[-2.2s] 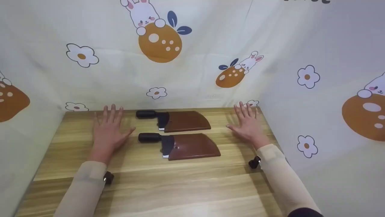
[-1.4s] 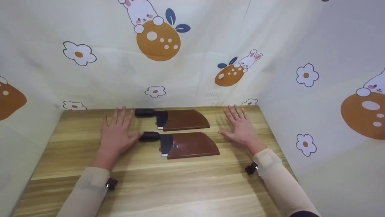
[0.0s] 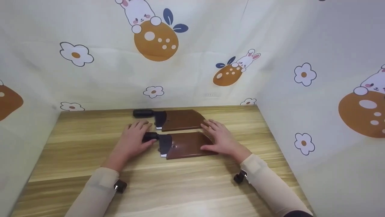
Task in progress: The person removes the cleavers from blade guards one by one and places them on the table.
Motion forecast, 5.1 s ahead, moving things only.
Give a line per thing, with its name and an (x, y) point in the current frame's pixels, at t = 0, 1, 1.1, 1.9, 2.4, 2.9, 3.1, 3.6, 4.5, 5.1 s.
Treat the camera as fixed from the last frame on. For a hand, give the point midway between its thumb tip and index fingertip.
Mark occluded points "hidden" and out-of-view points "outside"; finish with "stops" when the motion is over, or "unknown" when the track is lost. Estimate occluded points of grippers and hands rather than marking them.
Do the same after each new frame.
right hand: (199, 138) (181, 146) (179, 147) (175, 148) (176, 147) (177, 146) stops

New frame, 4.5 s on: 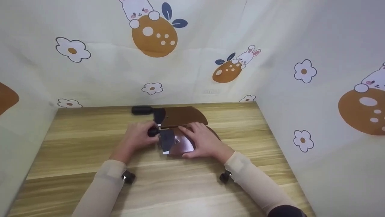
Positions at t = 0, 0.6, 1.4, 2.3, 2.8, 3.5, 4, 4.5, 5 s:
brown leather blade guard: (191, 142) (191, 141) (192, 142) (194, 142) (194, 142) (194, 142) (196, 138) (198, 139) (200, 140)
right hand: (179, 143) (178, 142) (179, 143) (181, 143) (182, 143) (182, 144) (184, 139) (186, 141) (187, 142)

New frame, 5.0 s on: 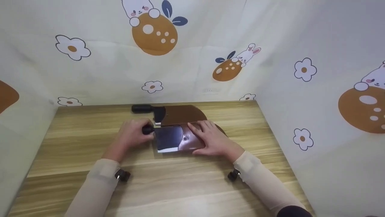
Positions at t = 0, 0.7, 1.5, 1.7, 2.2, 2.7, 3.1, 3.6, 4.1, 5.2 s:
black-handled cleaver: (167, 138) (166, 136) (161, 137) (160, 137) (159, 138) (158, 138) (157, 138) (154, 139) (151, 139) (150, 143)
brown leather blade guard: (200, 139) (203, 139) (205, 138) (206, 138) (208, 138) (209, 139) (211, 139) (213, 139) (217, 138) (215, 141)
left hand: (151, 132) (151, 130) (145, 132) (144, 132) (141, 133) (140, 133) (140, 133) (136, 133) (133, 133) (133, 136)
right hand: (187, 140) (190, 139) (193, 139) (194, 139) (196, 139) (197, 140) (198, 139) (201, 139) (205, 139) (205, 142)

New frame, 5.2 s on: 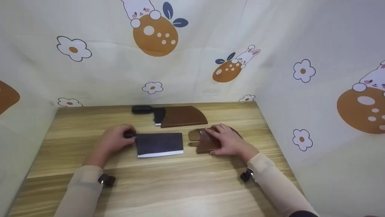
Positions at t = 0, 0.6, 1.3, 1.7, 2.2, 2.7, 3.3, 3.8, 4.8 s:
left hand: (133, 137) (133, 138) (134, 136) (135, 130) (137, 119) (145, 112) (148, 111) (149, 110) (152, 109)
right hand: (205, 143) (205, 144) (205, 143) (204, 136) (199, 127) (186, 120) (173, 117) (167, 119) (170, 117)

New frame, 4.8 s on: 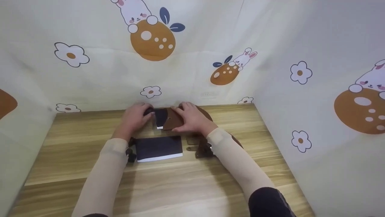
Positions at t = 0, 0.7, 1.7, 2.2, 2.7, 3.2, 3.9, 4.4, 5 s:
brown leather blade guard: (182, 119) (185, 119) (189, 120) (189, 120) (189, 120) (193, 120) (197, 120) (197, 119) (200, 118)
left hand: (150, 113) (151, 112) (151, 113) (149, 113) (151, 112) (147, 114) (143, 114) stops
right hand: (169, 121) (171, 121) (175, 123) (175, 122) (176, 123) (181, 123) (182, 122) stops

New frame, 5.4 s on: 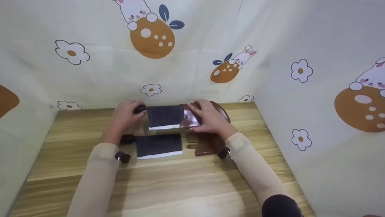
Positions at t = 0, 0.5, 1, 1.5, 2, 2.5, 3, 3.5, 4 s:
black-handled cleaver: (161, 117) (157, 116) (156, 116) (155, 117) (152, 116) (149, 117) (148, 120) stops
brown leather blade guard: (200, 117) (204, 116) (205, 114) (205, 113) (209, 113) (209, 116) (209, 117) stops
left hand: (143, 111) (139, 110) (138, 111) (136, 111) (134, 110) (131, 112) (130, 114) (132, 114) (133, 115)
right hand: (186, 119) (191, 117) (192, 117) (193, 116) (197, 115) (199, 117) (199, 119) stops

